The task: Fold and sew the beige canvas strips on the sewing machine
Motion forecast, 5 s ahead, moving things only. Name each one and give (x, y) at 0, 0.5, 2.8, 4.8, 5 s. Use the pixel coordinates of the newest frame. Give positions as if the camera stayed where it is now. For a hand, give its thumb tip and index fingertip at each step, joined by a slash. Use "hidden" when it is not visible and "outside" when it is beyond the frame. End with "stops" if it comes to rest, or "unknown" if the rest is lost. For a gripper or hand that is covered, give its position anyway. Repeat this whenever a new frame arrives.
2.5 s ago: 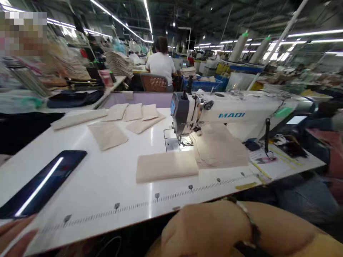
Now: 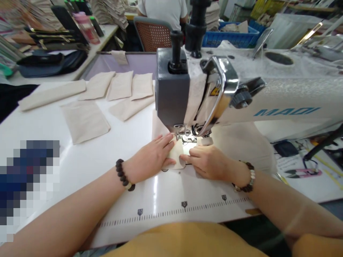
beige canvas strip: (165, 132) (164, 128) (160, 118) (141, 137) (140, 133)
left hand: (175, 162)/(176, 144) (174, 158)/(176, 142) (173, 144)/(177, 148) stops
right hand: (191, 163)/(183, 161) (194, 162)/(183, 161) (189, 150)/(180, 145) stops

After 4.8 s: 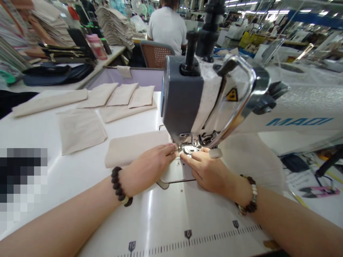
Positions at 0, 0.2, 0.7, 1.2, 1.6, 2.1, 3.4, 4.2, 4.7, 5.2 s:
beige canvas strip: (140, 148) (140, 144) (139, 142) (122, 131) (150, 179) (165, 148) (163, 139) (164, 136) (164, 141) (162, 129)
left hand: (174, 157)/(181, 160) (174, 154)/(181, 152) (172, 157)/(174, 152) (122, 136)/(142, 124) (135, 160)/(142, 144) (177, 172)/(177, 160) (178, 165)/(178, 151) (178, 162)/(178, 150) (176, 171)/(178, 174) (178, 159)/(179, 158)
right hand: (194, 165)/(183, 159) (193, 167)/(182, 158) (192, 167)/(180, 159) (193, 165)/(181, 157) (194, 166)/(182, 159) (192, 175)/(184, 174) (192, 169)/(184, 167) (192, 168)/(184, 166) (191, 174)/(187, 175) (192, 166)/(184, 162)

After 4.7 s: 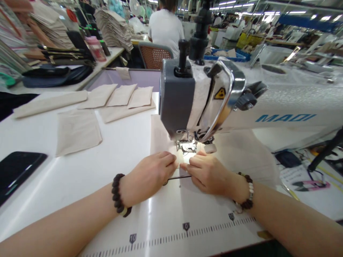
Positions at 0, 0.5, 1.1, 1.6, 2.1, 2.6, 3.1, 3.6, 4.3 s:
beige canvas strip: (162, 138) (160, 128) (139, 150) (139, 170) (140, 156) (141, 141) (138, 140) (137, 116) (137, 116)
left hand: (174, 168)/(176, 171) (176, 156)/(177, 155) (178, 171)/(170, 165) (176, 181)/(175, 190) (172, 166)/(179, 168) (170, 154)/(178, 151) (165, 155)/(171, 150) (156, 144)/(161, 139) (159, 176)/(166, 165)
right hand: (189, 170)/(185, 171) (190, 163)/(182, 159) (191, 163)/(180, 157) (190, 173)/(187, 176) (189, 167)/(183, 167) (191, 163)/(181, 159) (190, 163)/(178, 157) (233, 161)/(233, 164) (246, 155)/(248, 163)

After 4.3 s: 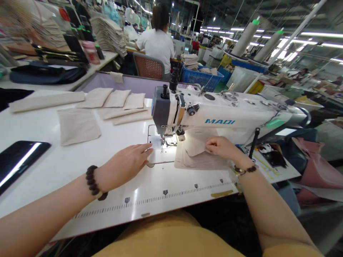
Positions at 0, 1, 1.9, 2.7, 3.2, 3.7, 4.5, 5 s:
beige canvas strip: (199, 148) (152, 199) (148, 183) (143, 169) (144, 165) (140, 168) stops
left hand: (148, 158)/(154, 152) (119, 176)/(129, 182) (119, 220)/(139, 177) (117, 185)/(125, 179) (119, 166)/(122, 165) (111, 171)/(115, 165) (113, 168)/(116, 164) (113, 168)/(114, 164)
right hand: (208, 147)/(209, 152) (202, 161)/(195, 153) (180, 162)/(185, 176) (170, 165)/(169, 168) (169, 167)/(164, 163) (167, 165)/(163, 162) stops

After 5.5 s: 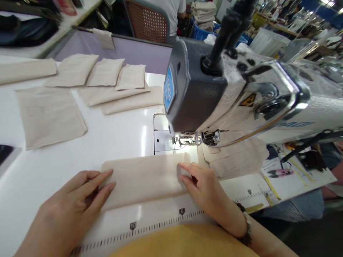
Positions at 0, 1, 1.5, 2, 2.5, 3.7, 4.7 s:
beige canvas strip: (145, 180) (150, 179) (144, 181) (162, 140) (160, 130) (158, 123) (155, 114)
left hand: (110, 181)/(112, 172) (127, 190)/(142, 171) (131, 195)/(124, 167) (166, 157)/(165, 146) (170, 154)/(170, 151) (172, 154)/(174, 154) (172, 146)/(173, 145)
right hand: (185, 176)/(177, 166) (177, 182)/(164, 174) (171, 187)/(163, 175) (189, 161)/(177, 160) (190, 157)/(180, 156) (189, 156)/(179, 152) (189, 154)/(180, 151)

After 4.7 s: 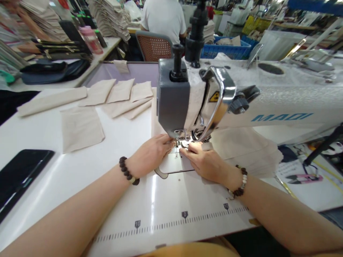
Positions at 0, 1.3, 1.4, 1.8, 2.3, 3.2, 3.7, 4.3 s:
beige canvas strip: (158, 120) (139, 147) (140, 144) (140, 137) (148, 142) (163, 149) (163, 140) (163, 136)
right hand: (191, 157)/(182, 153) (191, 157)/(182, 155) (192, 156)/(182, 153) (192, 156)/(182, 153) (192, 157)/(182, 153) (190, 164)/(183, 164) (190, 161)/(182, 159) (191, 160)/(181, 156)

